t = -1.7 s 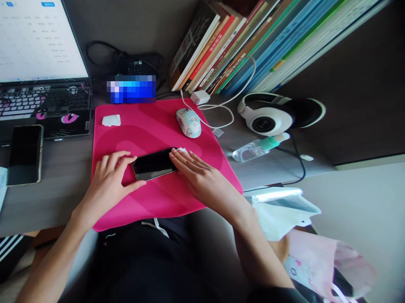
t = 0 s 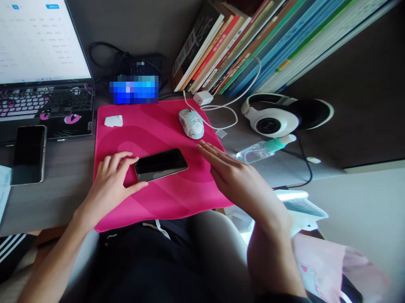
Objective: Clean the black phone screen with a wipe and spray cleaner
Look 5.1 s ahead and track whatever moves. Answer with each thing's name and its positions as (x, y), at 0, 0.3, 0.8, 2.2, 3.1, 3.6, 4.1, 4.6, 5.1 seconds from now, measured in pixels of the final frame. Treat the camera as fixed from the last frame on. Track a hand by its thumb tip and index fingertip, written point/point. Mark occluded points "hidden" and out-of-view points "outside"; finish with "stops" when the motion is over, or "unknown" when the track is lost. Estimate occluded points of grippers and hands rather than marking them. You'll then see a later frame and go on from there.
left hand: (144, 182)/(138, 159) (144, 182)/(137, 160) (141, 181)/(140, 156) (134, 181)/(144, 166) (135, 181)/(142, 168) (134, 183)/(143, 169) (134, 182)/(145, 169) (134, 182)/(145, 168) (138, 184)/(142, 168)
right hand: (214, 166)/(195, 144) (193, 171)/(184, 153) (173, 167)/(166, 152) (173, 166)/(166, 153) (173, 166)/(166, 153) (173, 165)/(166, 152) (173, 165)/(165, 152) (171, 167)/(164, 151) (168, 174)/(165, 152)

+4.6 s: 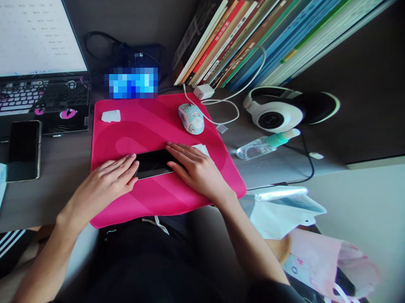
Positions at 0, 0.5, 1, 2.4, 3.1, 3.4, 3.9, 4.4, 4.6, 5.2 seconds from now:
white folded wipe: (201, 151) (201, 151) (201, 151) (201, 151) (201, 151) (201, 151) (201, 151) (197, 150) (183, 161) (170, 154)
clear screen protector: hidden hidden hidden (158, 163) (133, 147) (124, 140) (128, 141) stops
left hand: (131, 178)/(142, 165) (135, 180)/(139, 164) (136, 179)/(140, 165) (139, 179)/(143, 161) (106, 153)/(108, 144) (104, 149)/(98, 132) (119, 157)/(116, 142) (140, 181)/(134, 155) stops
right hand: (169, 163)/(162, 147) (165, 170)/(163, 147) (166, 169)/(163, 147) (165, 172)/(165, 145) (170, 164)/(174, 130) (170, 164)/(171, 133) (186, 158)/(179, 137) (212, 164)/(191, 147) (203, 178)/(177, 162) (170, 173)/(166, 153)

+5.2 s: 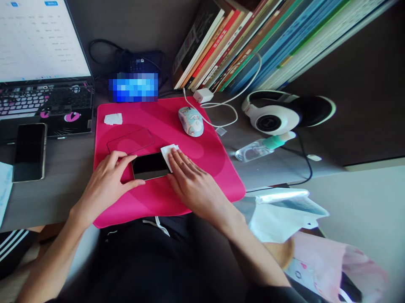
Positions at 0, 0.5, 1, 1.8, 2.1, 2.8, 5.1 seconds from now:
white folded wipe: (170, 156) (175, 164) (164, 153) (154, 161) (148, 168) (138, 166) (199, 156)
right hand: (171, 174)/(167, 155) (170, 188)/(173, 165) (158, 174)/(162, 153) (142, 191)/(150, 163) (139, 200)/(145, 171) (132, 197)/(134, 170) unknown

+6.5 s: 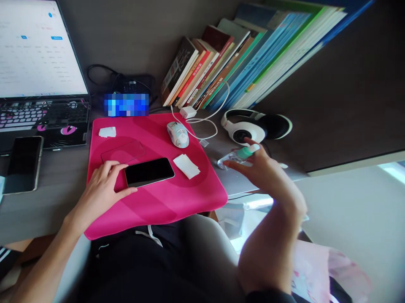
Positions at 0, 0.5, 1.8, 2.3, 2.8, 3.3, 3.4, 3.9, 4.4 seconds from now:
clear spray bottle with green top: (237, 157) (221, 161) (161, 181) (176, 177) (200, 161) (237, 151) (237, 153) (233, 154) (233, 154)
left hand: (135, 188)/(128, 165) (135, 187)/(127, 164) (115, 173)/(115, 178) (114, 174)/(115, 178) (117, 175)/(118, 177) (137, 183)/(127, 167) (138, 186)/(128, 166) stops
right hand: (224, 160)/(242, 141) (213, 167)/(215, 143) (165, 187)/(152, 166) (176, 182)/(165, 159) (195, 171)/(197, 140) (221, 153)/(249, 128) (226, 152)/(270, 124) (194, 178)/(184, 164) (189, 170)/(174, 163)

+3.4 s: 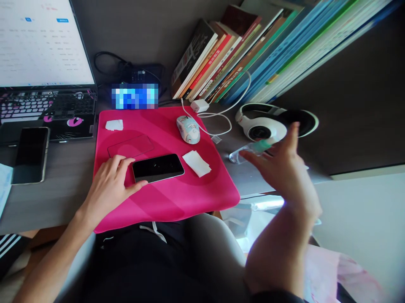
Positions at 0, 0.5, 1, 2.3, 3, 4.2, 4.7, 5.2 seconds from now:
white folded wipe: (197, 163) (197, 163) (190, 158) (180, 167) (179, 166) (182, 171) (172, 165) (165, 164)
right hand: (241, 148)/(296, 119) (204, 176)/(193, 160) (199, 167)/(183, 159) (177, 193)/(173, 169) (178, 180)/(172, 167) (182, 193)/(174, 173) (166, 189)/(165, 166) (155, 195)/(157, 167)

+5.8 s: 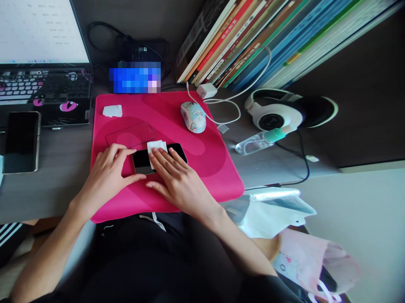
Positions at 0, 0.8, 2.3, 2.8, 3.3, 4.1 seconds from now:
white folded wipe: (157, 152) (147, 161) (146, 164) (172, 156) (170, 144) (182, 165)
right hand: (147, 183)/(149, 157) (138, 197)/(139, 167) (148, 190)/(140, 171) (173, 182)/(163, 162) (169, 167)/(166, 145) (174, 190)/(176, 162)

